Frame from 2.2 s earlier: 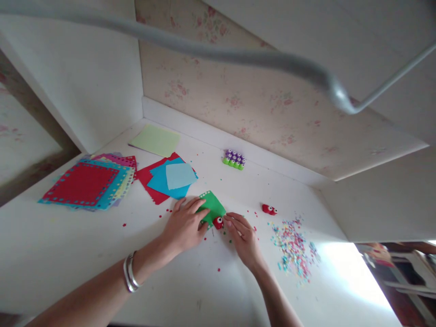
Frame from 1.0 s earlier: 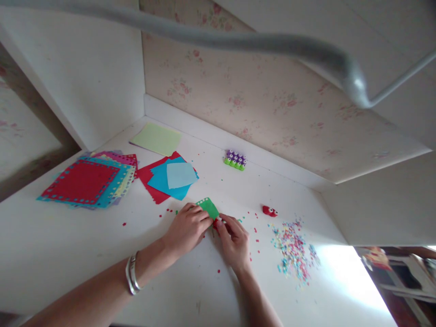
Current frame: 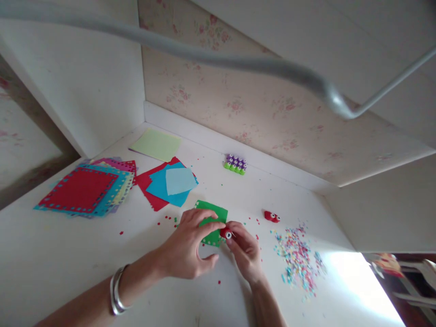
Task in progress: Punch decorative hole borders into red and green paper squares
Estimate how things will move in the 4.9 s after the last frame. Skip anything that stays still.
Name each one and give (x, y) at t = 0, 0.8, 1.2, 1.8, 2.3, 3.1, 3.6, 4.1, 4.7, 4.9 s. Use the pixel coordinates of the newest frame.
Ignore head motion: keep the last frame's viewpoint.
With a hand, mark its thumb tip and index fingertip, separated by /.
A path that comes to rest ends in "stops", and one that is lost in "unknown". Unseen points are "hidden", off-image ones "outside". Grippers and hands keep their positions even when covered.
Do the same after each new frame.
green paper square: (211, 223) (205, 245) (206, 248) (210, 252) (208, 251) (206, 253) (205, 256) (205, 258) (204, 258) (206, 254)
red one-eyed paper punch: (226, 233) (231, 236) (240, 224) (290, 219) (284, 219) stops
left hand: (215, 250)/(223, 225) (215, 229)/(211, 231) (214, 232)/(210, 231) (217, 231)/(214, 231) (216, 231)/(216, 229) (215, 235)/(217, 227) (215, 237)/(217, 229) (214, 238)/(218, 229) (215, 237)/(217, 231) (214, 232)/(217, 232)
right hand: (229, 239)/(228, 231) (235, 243)/(230, 228) (242, 226)/(238, 221) (293, 222)/(289, 215) (289, 220)/(286, 217) (256, 227)/(248, 224) (219, 237)/(217, 243) (221, 237)/(220, 245) (227, 235)/(224, 240) (245, 233)/(242, 239)

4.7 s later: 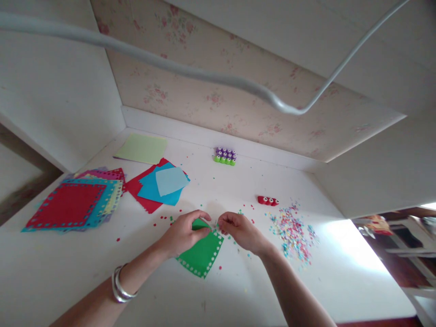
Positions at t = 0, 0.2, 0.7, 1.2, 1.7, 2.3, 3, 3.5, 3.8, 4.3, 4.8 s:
green paper square: (201, 249) (203, 245) (208, 244) (209, 239) (215, 216) (214, 213) (204, 212) (206, 207) (204, 203) (206, 205) (206, 207)
green one-eyed paper punch: (233, 163) (233, 163) (233, 163) (233, 163) (233, 163) (233, 163) (235, 168) (230, 209) (224, 218) stops
left hand: (209, 228)/(211, 222) (208, 223)/(211, 223) (208, 225)/(209, 222) (209, 221)/(208, 219) (203, 209)/(197, 200) (206, 221)/(203, 226) (198, 220)/(202, 214) (202, 213)/(201, 217) (205, 208)/(202, 206) (209, 213)/(207, 211) (211, 218)/(210, 223)
right hand: (221, 224)/(220, 229) (239, 220)/(237, 226) (291, 221)/(289, 222) (278, 222)/(274, 220) (226, 217)/(224, 204) (223, 182)/(217, 173) (234, 170)/(232, 167) (231, 212)/(231, 206) (225, 224)/(225, 215) (220, 224)/(222, 216) (221, 225)/(221, 216)

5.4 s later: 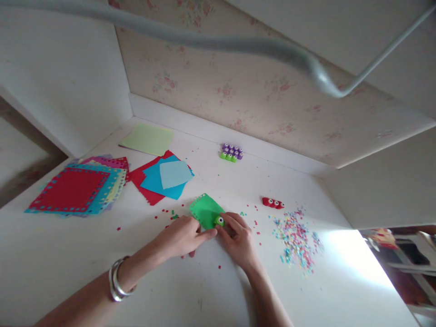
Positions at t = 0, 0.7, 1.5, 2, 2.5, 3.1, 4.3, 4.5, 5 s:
green one-eyed paper punch: (219, 221) (213, 221) (209, 222) (213, 224) (215, 228) (219, 234) (294, 205) (287, 198) (284, 197)
left hand: (217, 233)/(197, 251) (207, 226)/(212, 214) (207, 225)/(213, 215) (207, 226)/(215, 216) (208, 228)/(216, 218) (205, 224)/(211, 215) (202, 216)/(203, 204) (203, 216)/(203, 204) (201, 212)/(200, 202)
right hand: (220, 226)/(219, 216) (223, 214)/(217, 207) (219, 217)/(213, 209) (217, 217)/(211, 208) (219, 216)/(213, 209) (227, 232)/(223, 222) (294, 206)/(289, 201) (291, 200)/(284, 196) (285, 195)/(281, 193)

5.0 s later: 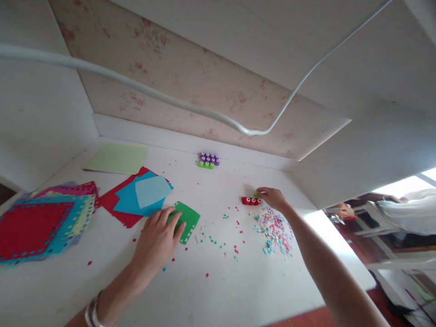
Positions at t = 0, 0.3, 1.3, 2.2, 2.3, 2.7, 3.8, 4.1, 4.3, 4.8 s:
green one-eyed paper punch: (211, 166) (211, 166) (217, 182) (206, 220) (206, 221) (205, 220) (204, 222) (204, 222) (203, 221) (199, 227)
right hand: (260, 192)/(257, 190) (261, 194)/(257, 191) (216, 181)/(214, 180) (206, 227)/(208, 217) (207, 227)/(208, 216) (205, 227)/(207, 217) (205, 229)/(206, 217) (206, 230)/(206, 218) (205, 229)/(205, 219) (205, 221)/(201, 216)

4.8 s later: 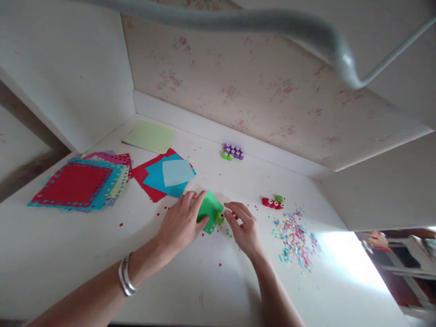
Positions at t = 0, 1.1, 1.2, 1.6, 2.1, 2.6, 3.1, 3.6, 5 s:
green one-eyed paper punch: (219, 217) (219, 217) (218, 216) (218, 218) (217, 218) (228, 226) (241, 228) (282, 189) (272, 196)
left hand: (206, 215)/(206, 194) (210, 225)/(212, 210) (211, 225)/(213, 211) (210, 224)/(212, 210) (210, 224)/(212, 210) (208, 221)/(211, 209) (206, 215)/(208, 206) (204, 213)/(206, 203) (194, 208)/(198, 199)
right hand: (227, 212)/(222, 207) (221, 209)/(216, 203) (221, 209)/(215, 203) (220, 209)/(214, 203) (219, 210)/(214, 202) (236, 219)/(233, 214) (246, 226)/(242, 234) (288, 190)/(281, 188) (231, 162)/(228, 162)

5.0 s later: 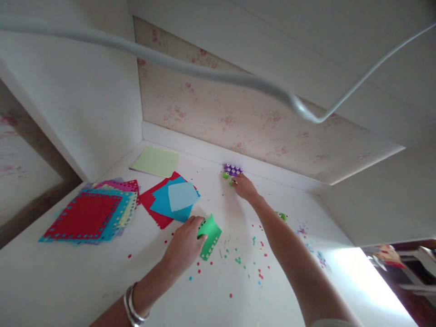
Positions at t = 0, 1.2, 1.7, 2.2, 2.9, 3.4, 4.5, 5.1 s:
green paper square: (208, 236) (216, 236) (216, 242) (216, 244) (217, 244) (214, 244) stops
green one-eyed paper punch: (232, 183) (227, 231) (224, 235) (226, 237) (225, 236) (242, 245) (271, 213) hidden
left hand: (201, 233)/(205, 223) (215, 233)/(214, 230) (218, 243)/(217, 225) (218, 249)/(219, 232) (217, 249)/(219, 233) (214, 247)/(217, 233) (214, 242)/(216, 229) (212, 241)/(208, 223)
right hand: (233, 183)/(230, 182) (232, 233)/(229, 229) (230, 232)/(225, 231) (228, 232)/(223, 231) (226, 234)/(221, 234) (246, 239)/(242, 232) (275, 214)/(269, 214) (238, 186)/(233, 178)

